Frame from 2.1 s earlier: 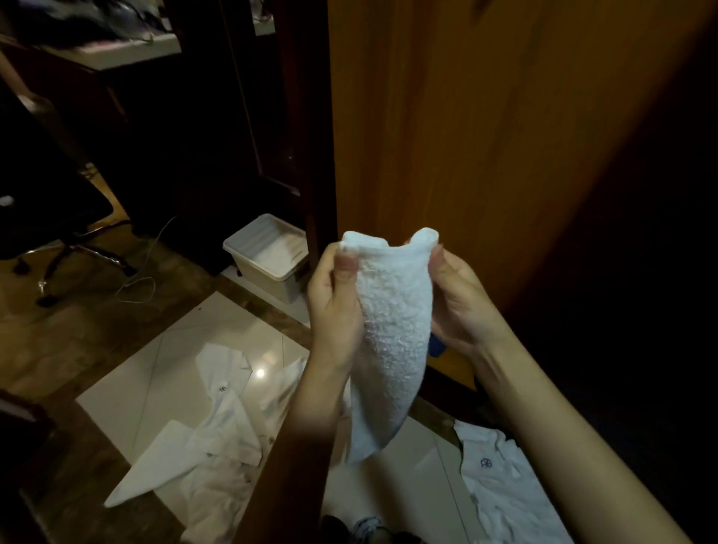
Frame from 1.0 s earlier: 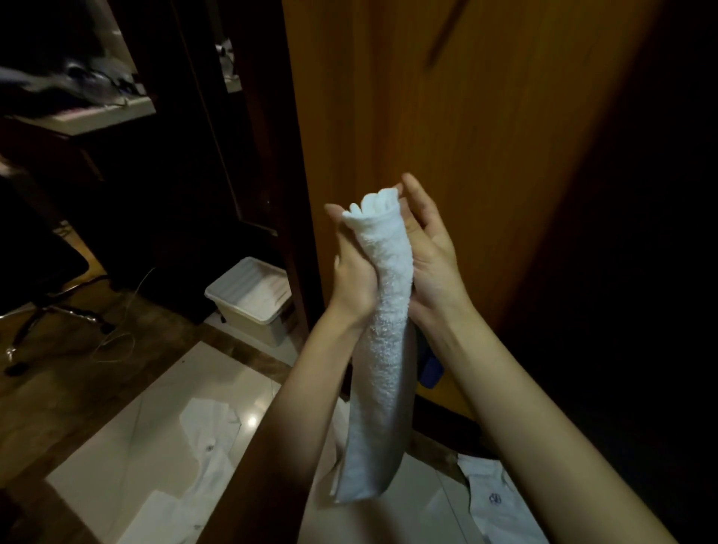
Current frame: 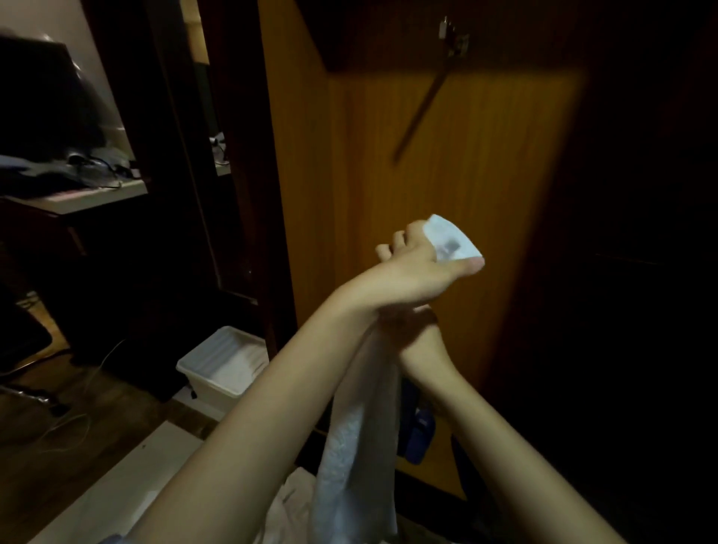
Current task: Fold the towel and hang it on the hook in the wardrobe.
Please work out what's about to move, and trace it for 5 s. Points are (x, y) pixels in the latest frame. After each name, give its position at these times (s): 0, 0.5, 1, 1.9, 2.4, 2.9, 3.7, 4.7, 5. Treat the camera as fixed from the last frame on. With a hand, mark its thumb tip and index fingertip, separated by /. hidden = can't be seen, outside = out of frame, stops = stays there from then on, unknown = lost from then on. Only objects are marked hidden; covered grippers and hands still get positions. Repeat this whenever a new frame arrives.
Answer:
white terry towel: (368, 387) (393, 366) (388, 345) (388, 336) (385, 327) (401, 363) (378, 318) (385, 303) (389, 296)
left hand: (475, 252)/(423, 216) (402, 255)/(402, 247) (351, 210)/(395, 212) (384, 204)/(392, 201) (405, 232)/(415, 219) (469, 263)/(457, 237) (402, 166)/(411, 178) (405, 213)/(419, 199) (435, 194)/(444, 181)
right hand: (373, 303)/(374, 277) (383, 272)/(395, 246) (404, 276)/(406, 266) (383, 316)/(415, 256) (396, 285)/(424, 227) (428, 241)/(434, 229) (381, 303)/(410, 258) (383, 301)/(375, 276) (387, 326)/(378, 304)

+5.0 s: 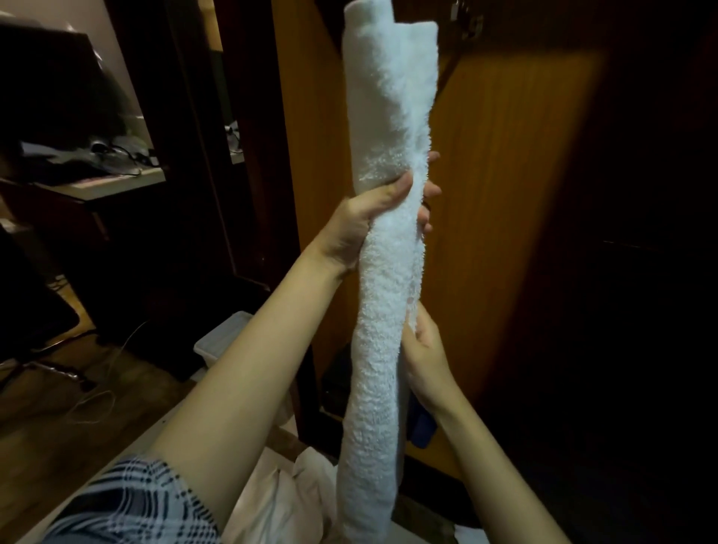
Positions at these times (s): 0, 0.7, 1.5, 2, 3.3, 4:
white terry towel: (387, 275) (378, 277) (379, 307) (398, 343) (365, 325) (351, 314)
left hand: (429, 175)/(442, 164) (410, 191)/(416, 190) (405, 207)/(418, 205) (430, 361)/(416, 330) (380, 287)/(388, 262) (363, 262)/(370, 231)
right hand: (386, 304)/(379, 284) (352, 357)/(371, 339) (374, 347)/(366, 333) (381, 270)/(397, 295) (354, 406)/(363, 388) (351, 391)/(354, 380)

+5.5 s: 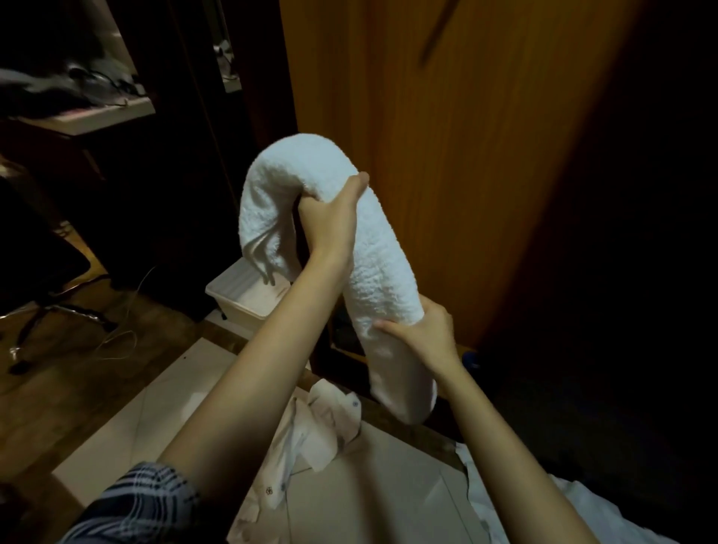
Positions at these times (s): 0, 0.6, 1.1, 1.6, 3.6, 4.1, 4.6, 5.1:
white terry towel: (359, 219) (378, 260) (355, 244) (321, 218) outside outside outside outside
left hand: (367, 174)/(336, 183) (369, 179)/(379, 188) (348, 169)/(357, 169) (313, 178)/(321, 150) unknown
right hand: (373, 318)/(391, 301) (375, 385)/(355, 348) (359, 368)/(360, 338) (387, 334)/(375, 296) outside outside (497, 3)/outside (506, 22)/(518, 23)

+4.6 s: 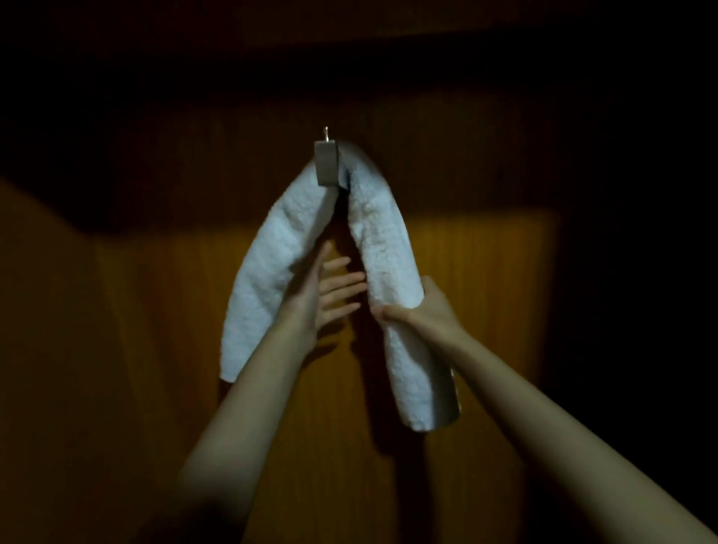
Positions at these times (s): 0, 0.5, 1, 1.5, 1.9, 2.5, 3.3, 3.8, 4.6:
white terry towel: (370, 219) (381, 243) (355, 260) (315, 367) stops
left hand: (336, 250)/(346, 259) (315, 340)/(290, 328) (354, 354)/(312, 334) (327, 513)/(317, 473) outside unknown
right hand: (371, 309)/(402, 281) (389, 325)/(404, 319) (364, 350)/(384, 345) (385, 463)/(394, 412) outside unknown

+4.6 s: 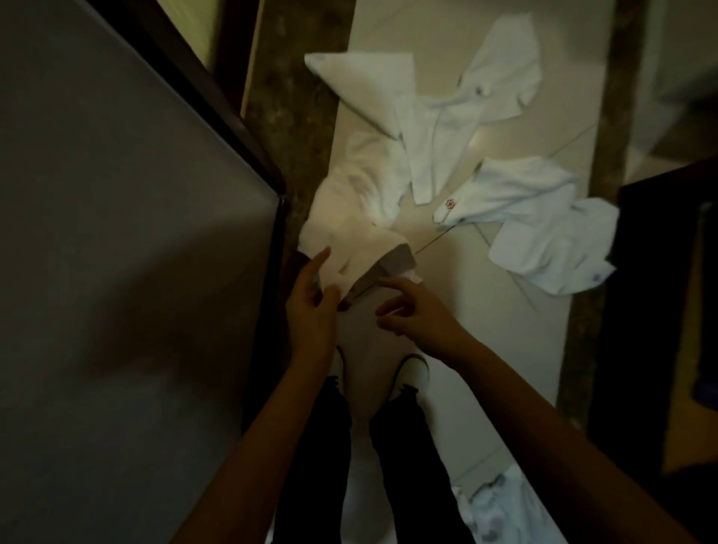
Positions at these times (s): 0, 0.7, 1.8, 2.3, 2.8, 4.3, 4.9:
white towel with ribbed edge: (353, 230) (711, 253) hidden hidden hidden hidden hidden

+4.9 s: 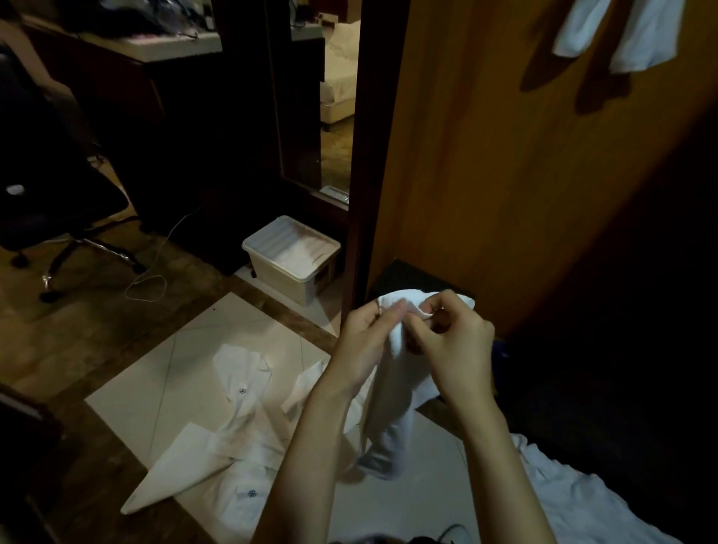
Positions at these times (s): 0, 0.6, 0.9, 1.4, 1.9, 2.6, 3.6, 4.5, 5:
white towel with ribbed edge: (395, 387) (373, 402) (368, 395) (370, 385) (363, 379) (363, 395) (448, 411) (417, 384) (444, 418)
left hand: (401, 301)/(420, 303) (396, 328)/(404, 322) (374, 330)/(382, 325) (331, 319)/(338, 314) (320, 314)/(320, 305) (364, 315)/(370, 310) (433, 321)/(437, 297) (410, 301)/(421, 290) (438, 314)/(451, 304)
right hand: (409, 311)/(419, 317) (389, 334)/(406, 340) (383, 388)/(401, 389) (441, 341)/(454, 338) (445, 346)/(443, 347) (407, 427)/(386, 425) (453, 321)/(468, 339) (458, 328)/(470, 323) (483, 383)/(460, 360)

